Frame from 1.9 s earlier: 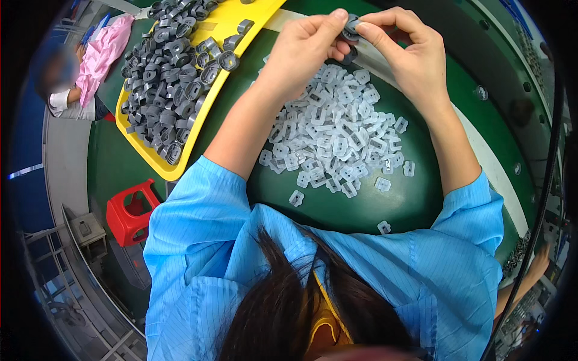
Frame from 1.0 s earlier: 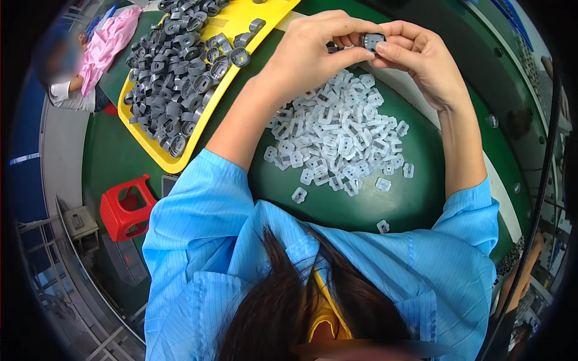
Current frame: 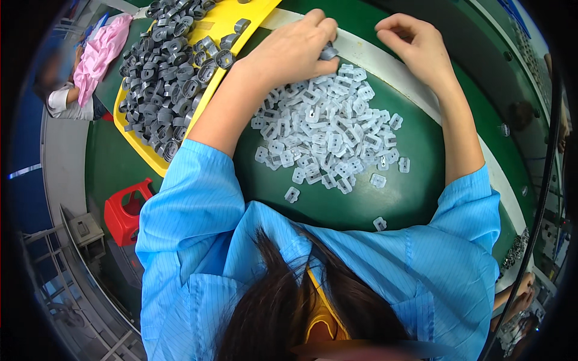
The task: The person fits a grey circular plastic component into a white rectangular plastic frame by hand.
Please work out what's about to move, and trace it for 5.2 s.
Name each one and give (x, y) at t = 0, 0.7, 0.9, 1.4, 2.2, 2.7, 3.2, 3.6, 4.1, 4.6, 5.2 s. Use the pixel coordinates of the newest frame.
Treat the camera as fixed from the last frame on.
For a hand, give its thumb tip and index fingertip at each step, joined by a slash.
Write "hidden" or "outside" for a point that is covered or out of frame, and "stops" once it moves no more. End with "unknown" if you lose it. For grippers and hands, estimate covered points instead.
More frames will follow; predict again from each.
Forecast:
grey round plastic cap: (329, 52) (313, 38) (324, 38) (333, 39) (350, 40) (355, 35) (361, 35) (406, 29) (474, 92) stops
white plastic insert: hidden (360, 72) (354, 70) (344, 34) (351, 36) (356, 34) (361, 35) (406, 28) (474, 92) stops
grey round plastic cap: hidden (299, 40) (307, 40) (319, 42) (345, 49) (332, 48) (322, 48) (317, 38) (306, 32) (323, 44) (337, 37)
white plastic insert: hidden hidden hidden hidden hidden hidden hidden hidden (353, 59) (339, 42) (341, 38)
left hand: (328, 58)/(325, 38) (341, 47)/(333, 34) (342, 52)/(343, 32) (348, 52)/(345, 26) (331, 21)/(346, 32) (349, 42)/(351, 26) (348, 47)/(351, 25) (320, 23)/(333, 19) (328, 40)/(330, 21) (347, 57)/(343, 33) (350, 53)/(339, 33)
right hand: (383, 35)/(382, 31) (366, 78)/(370, 69) (366, 71)/(370, 69) (355, 35)/(357, 37) (347, 44)/(351, 38) (358, 36)/(355, 35) (367, 37)/(360, 23) (398, 31)/(399, 21) (362, 55)/(364, 48) (348, 42)/(351, 39) (346, 37)/(350, 32)

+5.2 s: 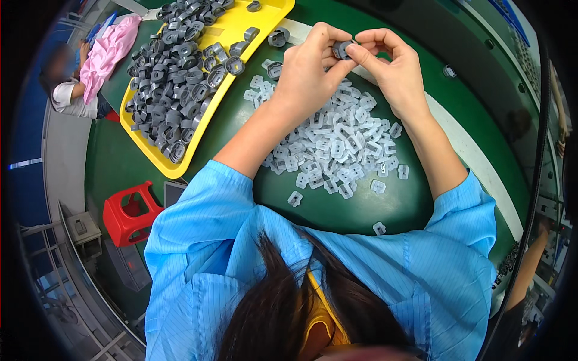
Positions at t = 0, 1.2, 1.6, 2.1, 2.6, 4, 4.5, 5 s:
grey round plastic cap: (342, 50) (390, 44) (419, 58) stops
white plastic insert: (345, 49) (391, 43) (419, 58) stops
grey round plastic cap: hidden (319, 64) (298, 39) (337, 52) (335, 52) (395, 41) (472, 111) (472, 111)
white plastic insert: hidden hidden hidden (352, 67) (338, 50) (395, 40) (472, 111) (472, 111)
grey round plastic cap: (278, 37) (278, 37) (278, 37) (278, 37) (278, 37) (278, 37) (306, 42) (324, 54)
left hand: (353, 63)/(343, 44) (319, 65)/(341, 54) (318, 46)/(310, 31) (344, 61)/(345, 40) (351, 61)/(342, 43) (272, 44)/(293, 27) (308, 47)/(304, 36) (335, 63)/(330, 47)
right hand: (350, 48)/(353, 43) (394, 41)/(396, 33) (344, 74)/(330, 67) (361, 71)/(364, 67) (349, 50)/(348, 50) (398, 40)/(400, 29) (377, 102)/(371, 92) (366, 83)/(372, 78)

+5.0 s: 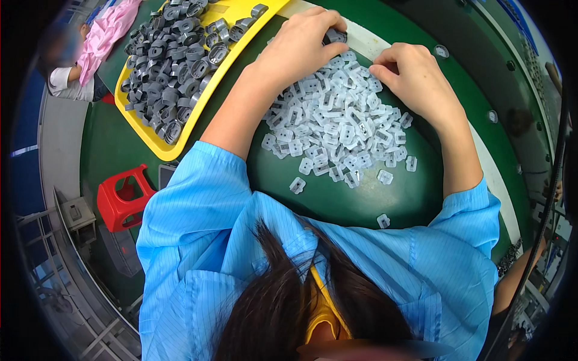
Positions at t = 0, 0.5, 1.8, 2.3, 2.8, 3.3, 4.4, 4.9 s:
grey round plastic cap: (336, 37) (345, 21) (381, 42) (382, 35) hidden hidden (488, 106) (488, 106)
white plastic insert: hidden (369, 71) (384, 42) (381, 34) hidden hidden (488, 106) (488, 106)
grey round plastic cap: hidden (333, 24) (361, 43) (359, 30) (319, 16) (347, 23) (371, 50) (371, 47)
white plastic insert: hidden hidden hidden hidden hidden (371, 29) (372, 50) (372, 47)
left hand: (346, 48)/(342, 31) (351, 36)/(346, 14) (377, 47)/(385, 24) (362, 44)/(362, 17) (335, 27)/(331, 12) (353, 39)/(355, 15) (372, 65)/(380, 42) (371, 62)/(386, 41)
right hand: (378, 70)/(383, 67) (373, 75)/(383, 73) (382, 36)/(377, 36) (382, 43)/(380, 37) (379, 41)/(390, 45) (374, 35)/(374, 35) (379, 52)/(375, 51) (384, 49)/(374, 43)

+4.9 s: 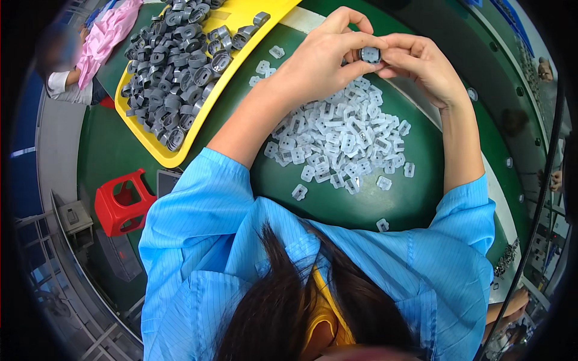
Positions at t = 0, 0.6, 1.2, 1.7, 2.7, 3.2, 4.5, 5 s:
grey round plastic cap: (369, 55) (375, 46) hidden hidden hidden (513, 186) stops
white plastic insert: (370, 55) (376, 46) hidden hidden hidden (513, 186) stops
grey round plastic cap: hidden hidden (341, 46) (352, 44) (369, 57) (380, 34) hidden (494, 152)
white plastic insert: hidden hidden hidden (365, 68) (370, 57) (380, 32) hidden (494, 152)
grey round plastic cap: hidden hidden (323, 48) (335, 47) (348, 54) (338, 23) (363, 41) (360, 43)
left hand: (370, 70)/(385, 50) (370, 55)/(375, 27) (343, 57)/(338, 37) (355, 58)/(351, 32) (369, 67)/(370, 40) (338, 24)/(340, 14) (366, 60)/(360, 35) (367, 60)/(358, 36)
right hand: (383, 58)/(373, 51) (379, 44)/(374, 32) (388, 45)/(391, 42) (368, 64)/(366, 58) (376, 55)/(373, 50) (382, 39)/(384, 30) (372, 48)/(376, 45) (368, 46)/(375, 43)

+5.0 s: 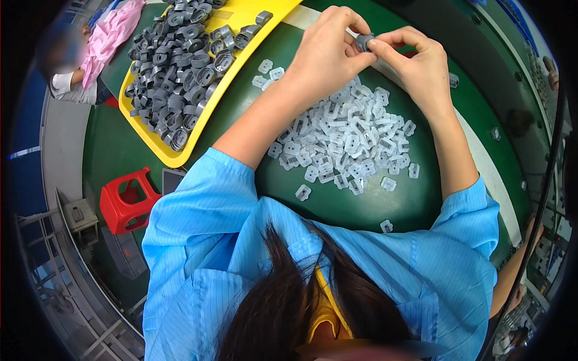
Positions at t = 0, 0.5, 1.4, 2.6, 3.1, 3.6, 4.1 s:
grey round plastic cap: (364, 42) (375, 55) (380, 56) (482, 115) stops
white plastic insert: (367, 42) (375, 55) (381, 55) (482, 115) stops
grey round plastic cap: hidden hidden hidden (285, 8) (336, 29) (344, 38) (352, 41)
white plastic insert: hidden hidden hidden (370, 73) (366, 62) (379, 60) (377, 65)
left hand: (371, 59)/(362, 35) (371, 68)/(380, 47) (382, 70)/(383, 50) outside (353, 34)/(355, 26) (357, 53)/(355, 29) (360, 58)/(355, 33)
right hand: (372, 45)/(379, 42) (381, 55)/(376, 51) (380, 59)/(374, 45) (379, 84)/(373, 67) (371, 69)/(369, 59) (381, 65)/(378, 55) (382, 64)/(378, 59)

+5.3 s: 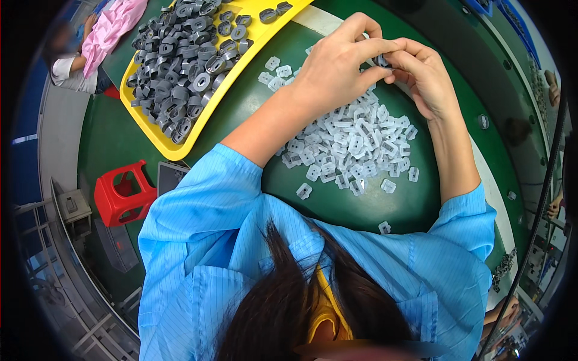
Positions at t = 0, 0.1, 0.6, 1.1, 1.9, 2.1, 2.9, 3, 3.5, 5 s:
grey round plastic cap: (383, 60) (380, 58) (384, 62) (395, 53) (464, 87) stops
white plastic insert: (384, 60) (382, 58) (385, 62) (393, 53) (464, 87) stops
grey round plastic cap: hidden hidden (363, 61) (366, 47) (360, 38) (359, 39) (370, 44) (370, 43) (377, 44) (386, 58)
white plastic insert: hidden hidden hidden hidden (375, 73) (388, 64) (377, 42) (377, 42) (379, 43) (386, 57)
left hand: (384, 72)/(395, 48) (383, 72)/(392, 49) (384, 74)/(391, 51) (379, 66)/(382, 40) (353, 24)/(363, 28) (355, 21)/(369, 29) (370, 60)/(373, 35) (370, 59)/(369, 34) (379, 57)/(373, 31) (384, 70)/(387, 45)
right hand: (386, 53)/(379, 52) (387, 56)/(379, 54) (387, 66)/(382, 58) (395, 50)/(389, 40) (376, 78)/(377, 73) (385, 62)/(382, 60) (386, 46)/(385, 42) (384, 43)/(381, 44) (387, 41)/(387, 44) (394, 55)/(386, 46)

